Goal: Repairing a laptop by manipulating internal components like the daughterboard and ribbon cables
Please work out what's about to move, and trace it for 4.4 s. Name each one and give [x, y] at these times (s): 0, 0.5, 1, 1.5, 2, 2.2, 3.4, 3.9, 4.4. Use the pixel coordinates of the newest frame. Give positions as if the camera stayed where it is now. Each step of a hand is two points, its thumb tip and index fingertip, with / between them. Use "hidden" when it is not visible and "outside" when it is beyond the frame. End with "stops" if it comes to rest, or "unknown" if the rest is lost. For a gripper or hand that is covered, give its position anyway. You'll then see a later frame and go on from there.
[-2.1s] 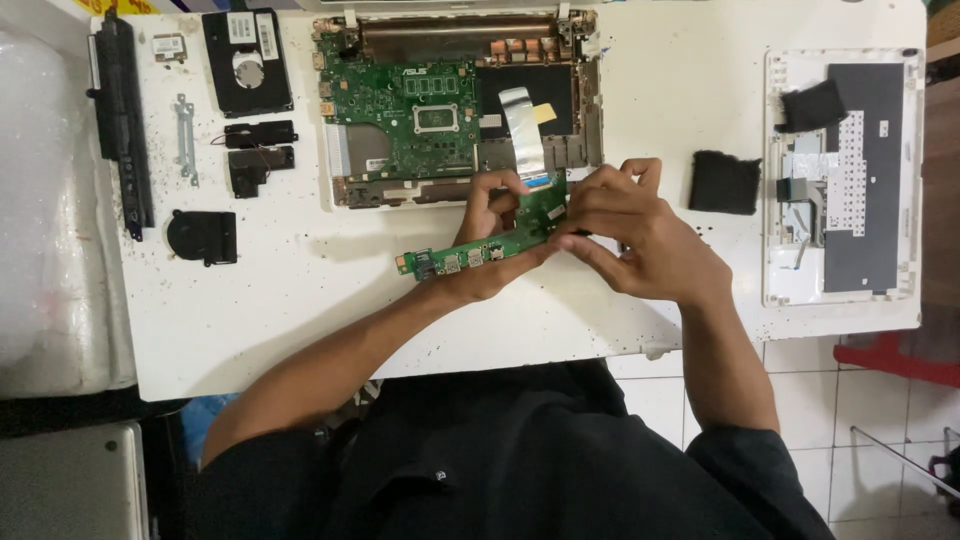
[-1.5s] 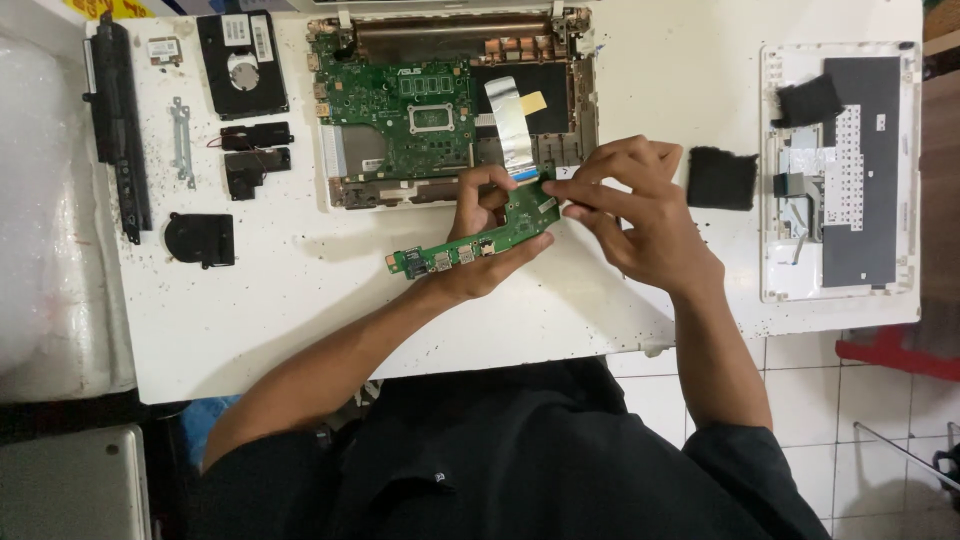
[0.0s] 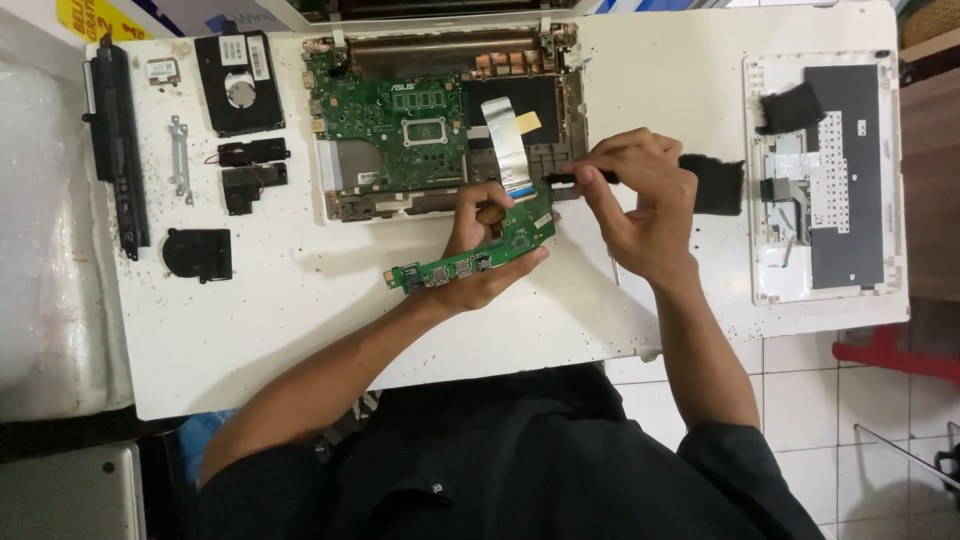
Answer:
small black cleaning pad: [570, 177] [573, 173] [575, 180] [563, 186] [520, 209] [552, 201] [514, 225] [560, 202] [515, 235]
left hand: [556, 252]/[516, 202] [558, 251]/[516, 199] [553, 249]/[511, 198] [544, 240]/[503, 195] [544, 243]/[501, 199] [545, 240]/[504, 197] [539, 241]/[499, 199] [534, 238]/[495, 197] [543, 240]/[498, 195]
right hand: [569, 174]/[559, 178] [570, 161]/[561, 171] [581, 163]/[568, 175] [560, 173]/[553, 182] [540, 193]/[530, 197] [567, 184]/[556, 188] [535, 207]/[528, 213] [555, 197]/[546, 204] [535, 217]/[528, 222]

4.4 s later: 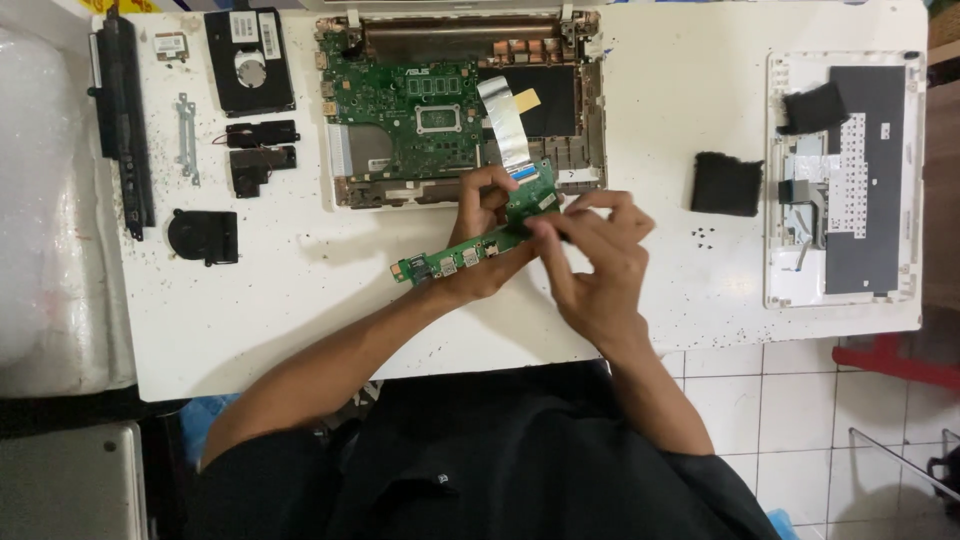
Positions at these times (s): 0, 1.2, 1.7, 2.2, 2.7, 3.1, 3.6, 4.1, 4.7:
small black cleaning pad: [531, 228] [537, 235] [590, 209] [542, 239] [551, 220] [515, 240] [553, 204] [545, 199] [585, 176]
right hand: [553, 210]/[545, 216] [546, 227]/[543, 233] [578, 204]/[575, 209] [558, 221]/[551, 227] [536, 221]/[533, 227] [529, 225]/[521, 231] [543, 204]/[540, 209] [556, 188]/[550, 190] [581, 175]/[574, 177]

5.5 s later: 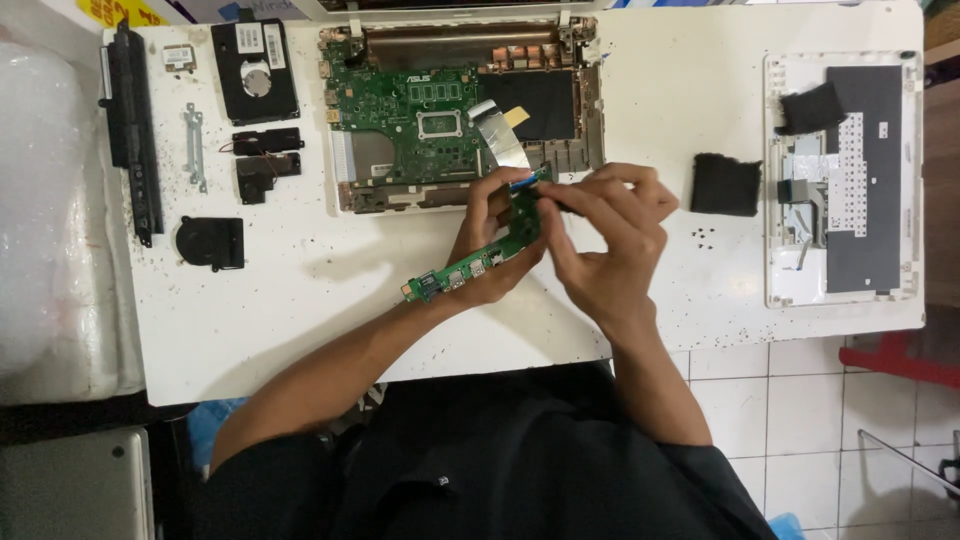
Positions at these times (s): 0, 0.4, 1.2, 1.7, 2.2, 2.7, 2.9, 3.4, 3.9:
small black cleaning pad: [546, 199] [536, 203] [538, 255] [515, 279] [519, 253] [487, 280] [488, 283] [441, 275] [436, 280]
left hand: [549, 238]/[521, 172] [550, 236]/[523, 166] [551, 256]/[538, 172] [547, 257]/[537, 173] [544, 258]/[536, 172] [542, 247]/[535, 168] [537, 236]/[534, 164] [546, 251]/[542, 177] [532, 246]/[538, 176]
right hand: [550, 187]/[547, 183] [548, 191]/[544, 187] [518, 253]/[514, 252] [496, 266]/[495, 270] [511, 246]/[503, 248] [468, 272]/[463, 276] [465, 271]/[465, 276] [441, 278]/[432, 278] [429, 279]/[424, 278]

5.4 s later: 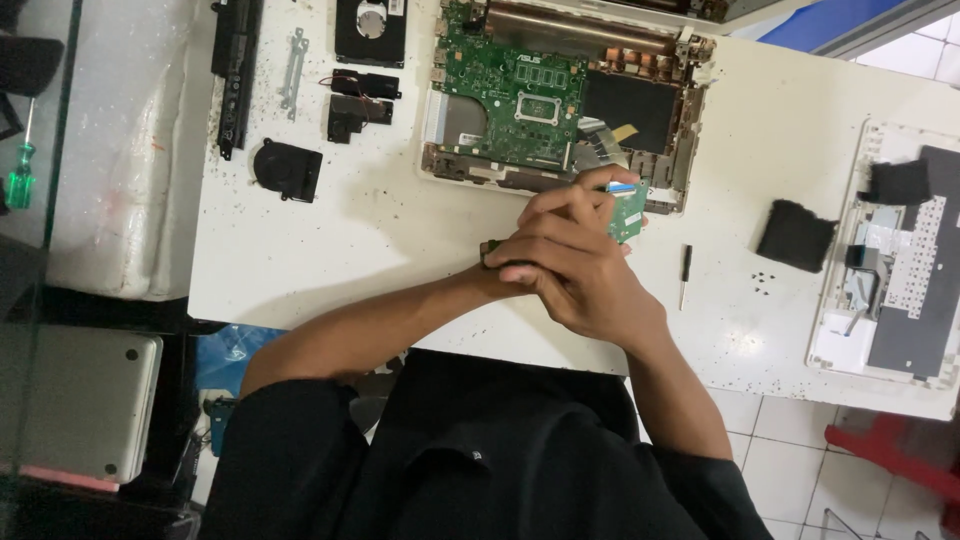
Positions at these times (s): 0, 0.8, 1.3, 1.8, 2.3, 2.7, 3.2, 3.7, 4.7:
green daughterboard with ribbon cable: [582, 245] [585, 250] [582, 245] [599, 253] [602, 256] [585, 204] [601, 206] [604, 178] [594, 198]
small black cleaning pad: hidden hidden hidden hidden hidden [677, 260] [667, 259] [763, 269] [667, 252]
left hand: [617, 235]/[634, 184] [614, 258]/[642, 194] [626, 239]/[633, 181] [647, 285]/[680, 188] [636, 294]/[699, 246] [591, 280]/[628, 264] [622, 271]/[671, 220] [602, 209]/[674, 198] [613, 239]/[646, 201]
right hand: [497, 264]/[491, 255] [528, 251]/[524, 246] [528, 245]/[530, 239] [778, 207]/[744, 204] [659, 251]/[675, 246] [659, 258]/[649, 273] [650, 261]/[638, 273] [803, 261]/[737, 241] [676, 258]/[653, 234]

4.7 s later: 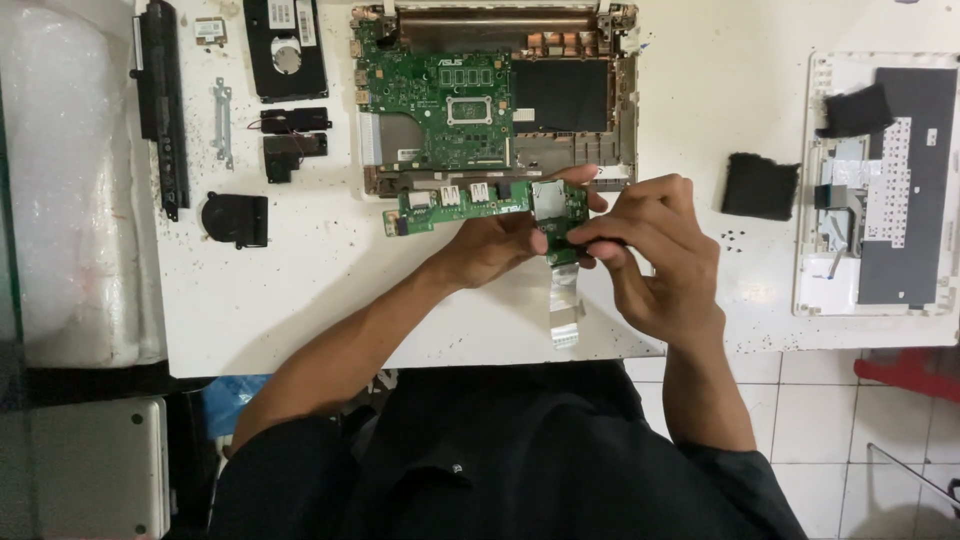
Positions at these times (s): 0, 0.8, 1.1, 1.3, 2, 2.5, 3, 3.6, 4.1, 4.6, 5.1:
green daughterboard with ribbon cable: [521, 198] [522, 195] [528, 201] [528, 194] [530, 197] [535, 204] [539, 203] [529, 198] [541, 197] stops
small black cleaning pad: [582, 247] [571, 262] [578, 271] [586, 254] [577, 237] [592, 269] [582, 237] [600, 218] [600, 202] [624, 181] [629, 175]
left hand: [544, 236]/[576, 190] [537, 234]/[586, 164] [547, 237]/[588, 226] [553, 236]/[594, 241] [552, 239]/[588, 247] [555, 239]/[591, 213] [552, 246]/[597, 198] [553, 238]/[595, 218] [558, 241]/[604, 217] [548, 242]/[595, 186] [546, 237]/[587, 169]
right hand: [588, 253]/[568, 230] [584, 263]/[573, 255] [585, 262]/[571, 252] [586, 257]/[573, 249] [591, 245]/[582, 244] [591, 238]/[587, 247] [592, 231]/[584, 233] [600, 216]/[594, 212] [608, 203]/[602, 203] [628, 190]/[624, 197] [624, 188]/[630, 190]

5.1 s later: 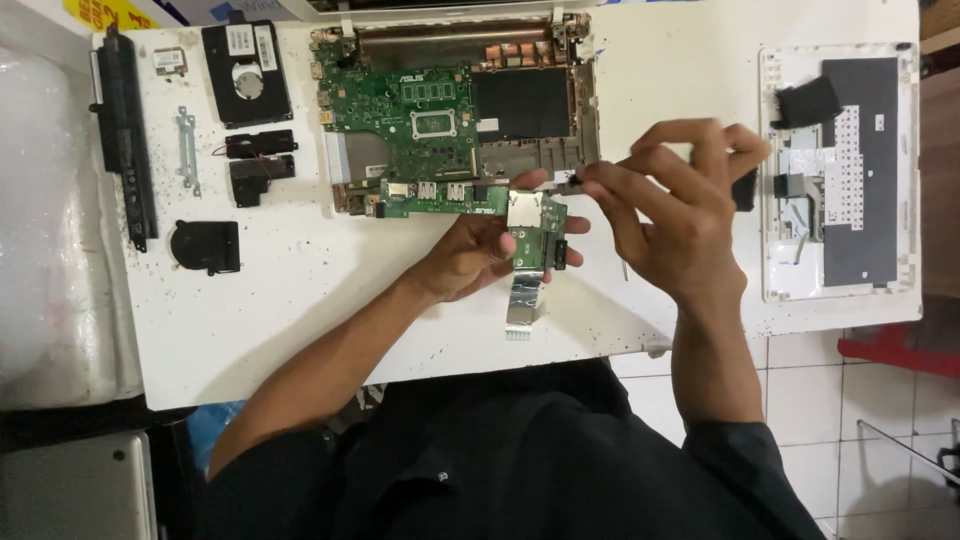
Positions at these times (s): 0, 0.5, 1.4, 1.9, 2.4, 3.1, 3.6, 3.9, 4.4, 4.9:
green daughterboard with ribbon cable: [498, 202] [495, 197] [489, 183] [495, 194] [496, 197] [494, 200] [499, 207] [503, 216] stops
small black cleaning pad: [579, 180] [570, 187] [557, 219] [553, 222] [559, 234] [545, 232] [532, 241] [521, 211] [520, 238] [526, 230]
left hand: [508, 245]/[545, 175] [504, 239]/[540, 174] [493, 227]/[532, 169] [505, 248]/[536, 182] [500, 242]/[541, 180] [503, 244]/[540, 176] [510, 245]/[541, 177] [512, 251]/[543, 185] stops
right hand: [575, 193]/[582, 194] [568, 199]/[577, 195] [549, 235]/[551, 220] [556, 240]/[560, 232] [563, 238]/[570, 232] [557, 233]/[553, 223] [535, 233]/[544, 225] [530, 235]/[533, 221] [535, 248]/[527, 226] [529, 246]/[533, 229]

